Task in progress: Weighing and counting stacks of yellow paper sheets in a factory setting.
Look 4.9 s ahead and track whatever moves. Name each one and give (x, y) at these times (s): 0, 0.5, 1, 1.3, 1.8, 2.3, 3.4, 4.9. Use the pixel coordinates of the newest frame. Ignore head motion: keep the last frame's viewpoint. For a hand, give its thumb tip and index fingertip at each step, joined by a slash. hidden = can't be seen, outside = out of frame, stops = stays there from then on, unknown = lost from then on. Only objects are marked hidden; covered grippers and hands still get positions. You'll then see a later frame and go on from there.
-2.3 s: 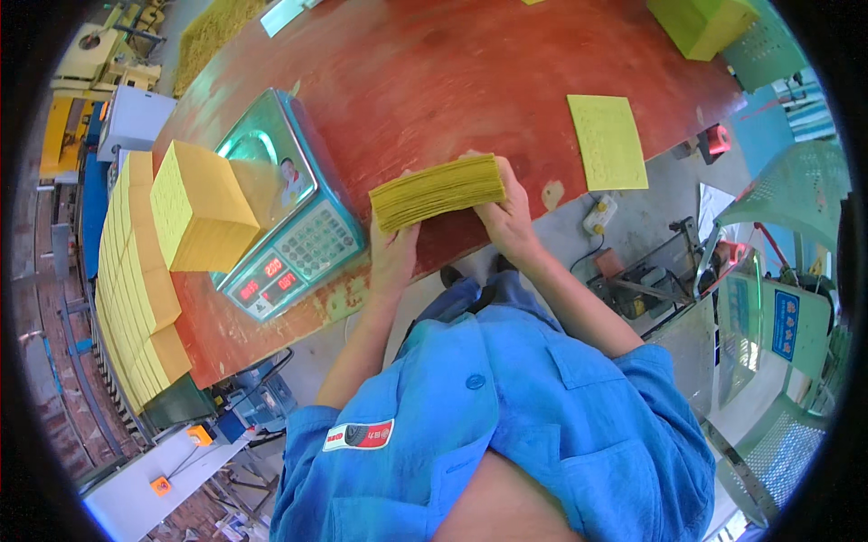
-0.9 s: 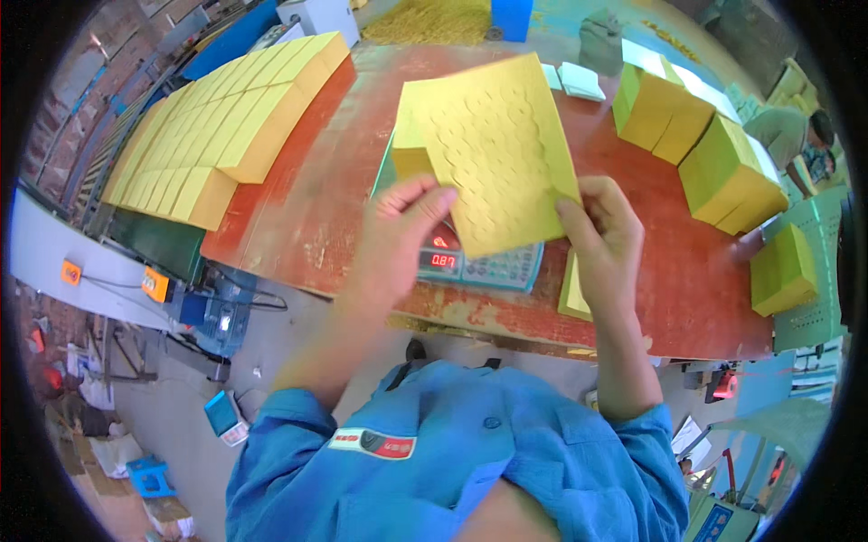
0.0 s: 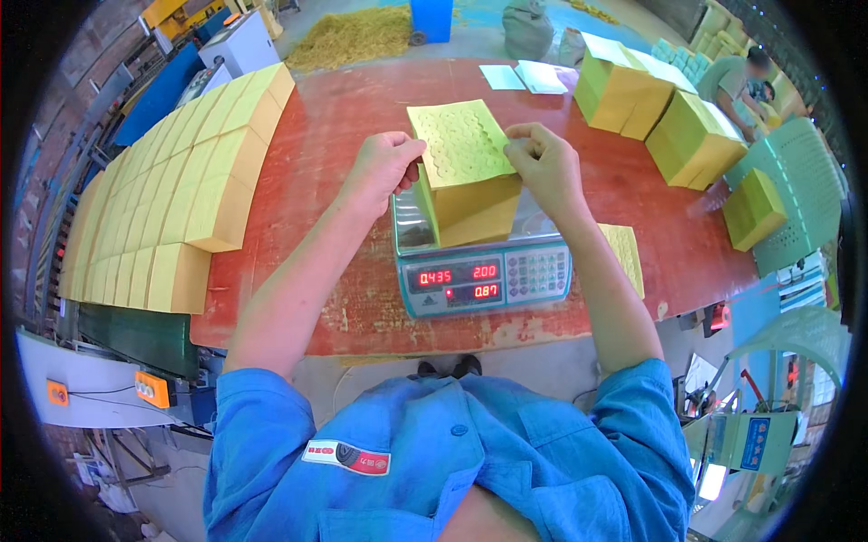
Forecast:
thick stack of yellow paper: (220, 217) (220, 217) (220, 217) (224, 216) (283, 294) (292, 345) (456, 110) hidden
left hand: (425, 143)/(420, 158) (421, 148)/(418, 165) (279, 190)/(253, 170) (238, 220)/(214, 200) (259, 326)/(247, 280) (267, 368)/(281, 353) (431, 73)/(431, 93) (269, 298)/(290, 303)
right hand: (510, 151)/(511, 138) (507, 154)/(506, 144) (500, 262)/(491, 251) (374, 346)/(365, 344) (296, 270)/(297, 252) (305, 342)/(309, 317) (503, 96)/(491, 107) (591, 285)/(581, 276)

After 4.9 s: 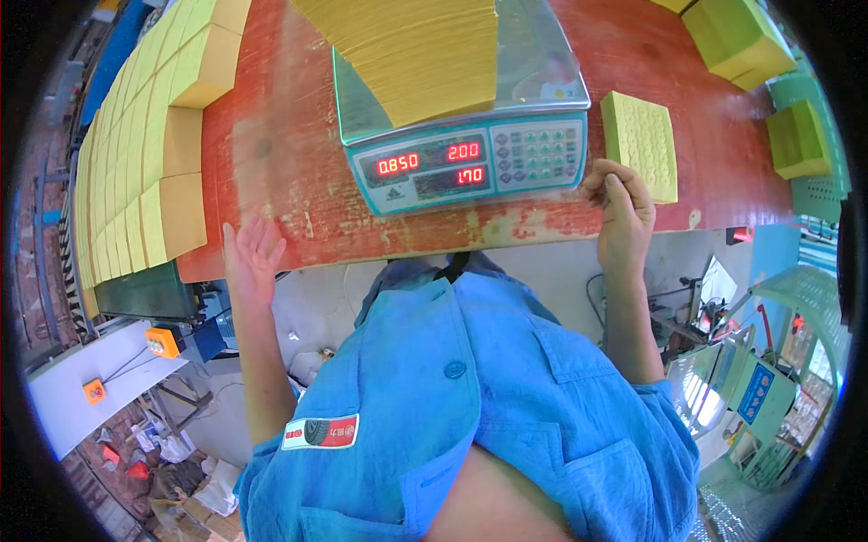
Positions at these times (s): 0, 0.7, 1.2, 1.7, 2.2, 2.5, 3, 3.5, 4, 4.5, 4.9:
thin bundle of yellow paper sheets: hidden (184, 64) (176, 63) (267, 207) (209, 140) outside outside hidden hidden hidden hidden
left hand: (224, 226)/(255, 218) (192, 92)/(188, 83) (175, 83)/(174, 80) (270, 260)/(263, 237) (164, 199)/(183, 169) unknown
right hand: (611, 179)/(599, 166) (394, 246)/(382, 235) (326, 238)/(320, 227) (279, 218)/(272, 199) (250, 167)/(260, 113) unknown

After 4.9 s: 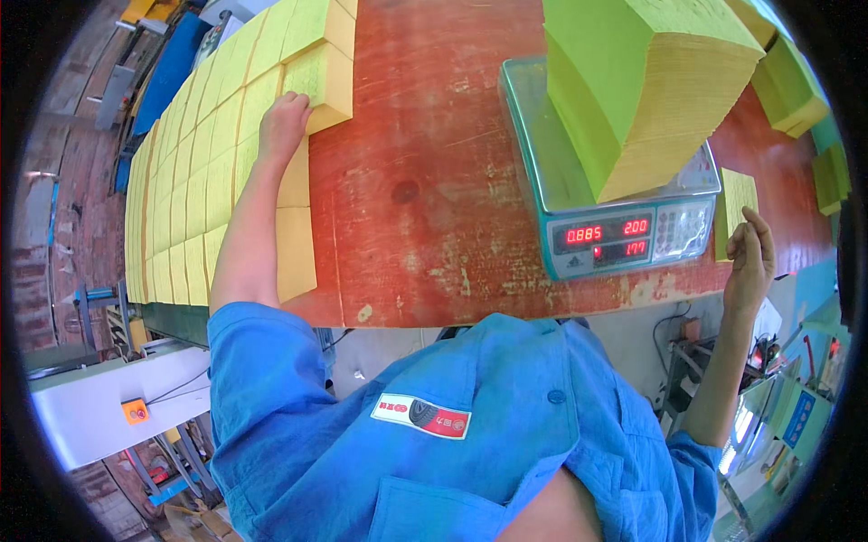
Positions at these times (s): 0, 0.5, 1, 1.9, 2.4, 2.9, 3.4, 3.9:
tall stack of yellow paper: (635, 108) (635, 108) (635, 108) (635, 108) (635, 108) (635, 108) (603, 124) (600, 114)
few yellow paper sheets: (305, 77) (301, 77) (423, 232) outside outside hidden hidden hidden
left hand: (308, 109)/(303, 108) (296, 106)/(296, 106) (421, 269)/(405, 249) outside outside outside/(293, 6) outside outside
right hand: (750, 228)/(745, 211) (685, 253)/(677, 234) (445, 238)/(435, 214) outside outside (706, 57)/(694, 55) (631, 49)/(603, 46) (643, 215)/(618, 217)

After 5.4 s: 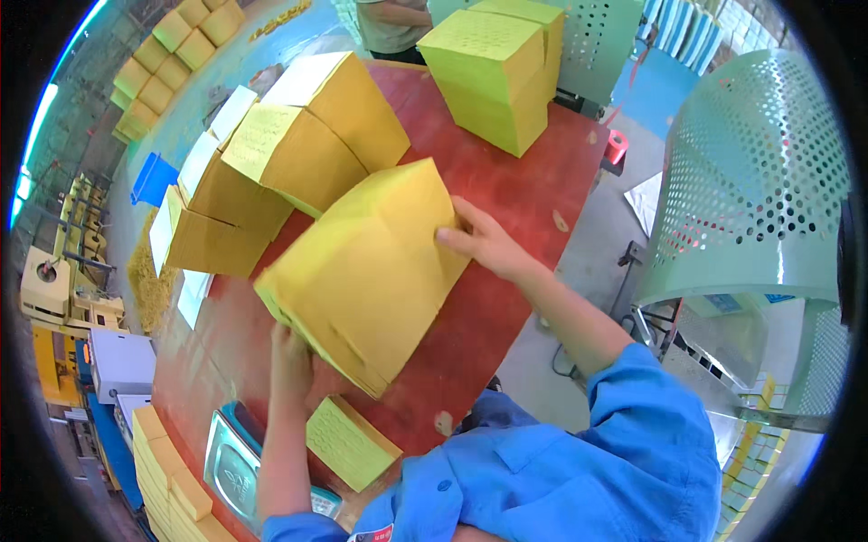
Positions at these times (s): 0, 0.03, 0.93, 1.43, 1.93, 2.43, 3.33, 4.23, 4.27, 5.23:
tall stack of yellow paper: (366, 271) (361, 268) (434, 157) (465, 109) (411, 154) stops
short stack of yellow paper: (189, 499) (189, 499) (189, 499) (189, 499) (189, 499) (191, 485) (182, 407) (186, 393) stops
thick stack of yellow paper: (163, 465) (163, 465) (163, 465) (163, 465) (163, 465) (163, 465) (163, 465) (163, 465) (163, 465) (261, 531)
thick stack of yellow paper: hidden hidden hidden hidden (146, 427) (146, 427) (146, 427) (147, 424) (148, 422) (209, 492)
left hand: (309, 322)/(306, 303) (302, 310)/(299, 291) (395, 124)/(414, 141) (421, 63)/(444, 84) (210, 461)/(210, 446) (192, 484)/(183, 489) (206, 424)/(174, 403) (140, 421)/(129, 414) (140, 419)/(129, 412) (210, 489)/(194, 481)
right hand: (436, 240)/(428, 209) (434, 224)/(425, 200) (472, 227)/(473, 227) (498, 187)/(496, 176) (388, 294)/(374, 285) outside outside outside outside outside

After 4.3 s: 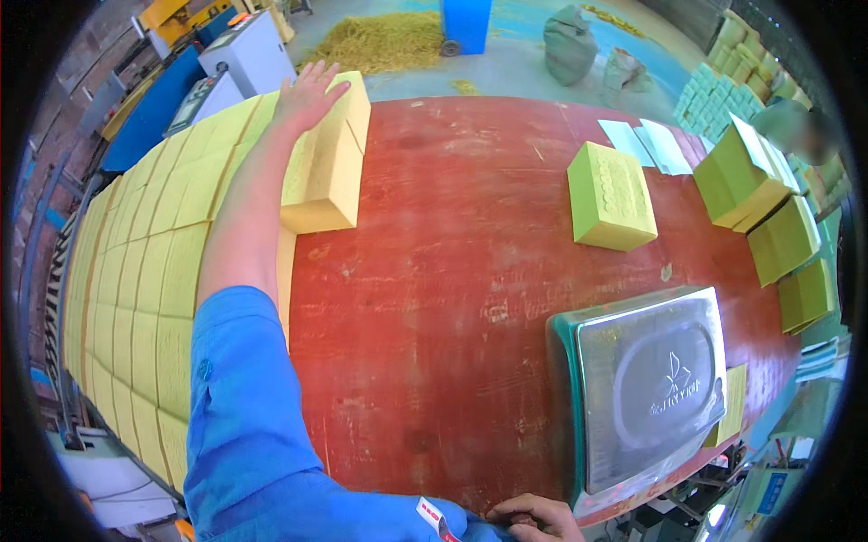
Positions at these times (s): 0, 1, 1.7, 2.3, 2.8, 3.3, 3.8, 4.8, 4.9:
thick stack of yellow paper: (320, 182) (457, 454) (457, 527) outside (696, 390) (664, 432) stops
thick stack of yellow paper: (340, 108) (445, 331) (448, 367) (448, 367) (448, 367) (461, 379) (442, 533) (764, 463) (768, 416)
left hand: (347, 91)/(333, 67) (500, 338)/(458, 288) (492, 531)/(489, 516) outside (632, 439)/(672, 413) (476, 395)/(431, 329) outside/(350, 530) unknown
right hand: (513, 532)/(501, 515) outside (514, 525)/(491, 515) outside (704, 431)/(731, 385) (701, 493)/(745, 456) (466, 541)/(460, 482) (798, 425)/(768, 394) (795, 378)/(762, 372)

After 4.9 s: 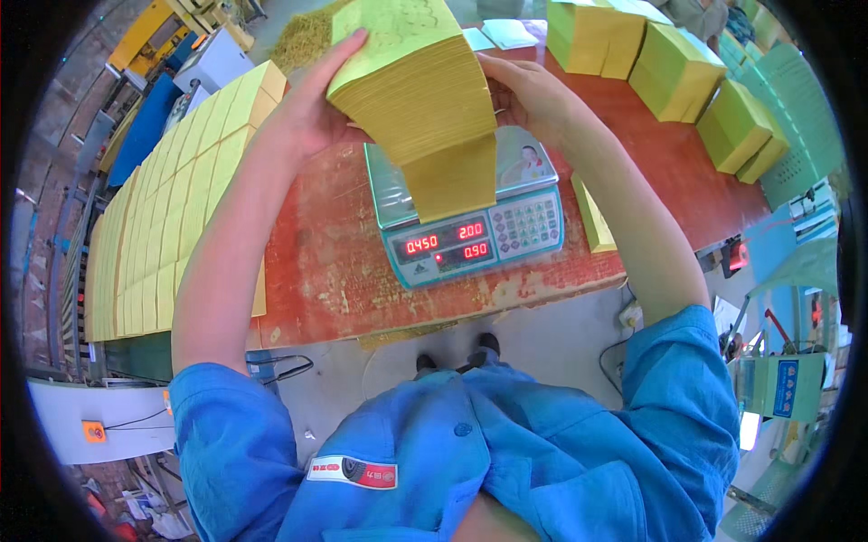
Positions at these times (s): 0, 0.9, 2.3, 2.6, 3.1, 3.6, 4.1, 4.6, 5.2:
thick stack of yellow paper: (452, 183) (452, 183) (452, 183) (452, 183) (444, 166) (474, 180) (523, 157) (694, 171) (728, 156)
thick stack of yellow paper: (411, 79) (423, 97) (455, 95) (455, 95) (420, 77) (435, 114) (474, 82) (692, 129) (737, 115)
left hand: (364, 28)/(385, 53) (346, 60)/(383, 64) (345, 72)/(351, 77) (362, 65)/(366, 72) (370, 30)/(396, 50) (373, 78)/(392, 100) (370, 68)/(396, 71) (656, 108)/(655, 124) (721, 103)/(704, 114)
right hand: (475, 57)/(457, 79) (488, 91)/(473, 96) (585, 270)/(580, 271) (585, 275)/(579, 276) (491, 109)/(479, 105) (513, 230)/(497, 227) (550, 192)/(524, 198) (696, 177)/(681, 180) (709, 190)/(713, 183)

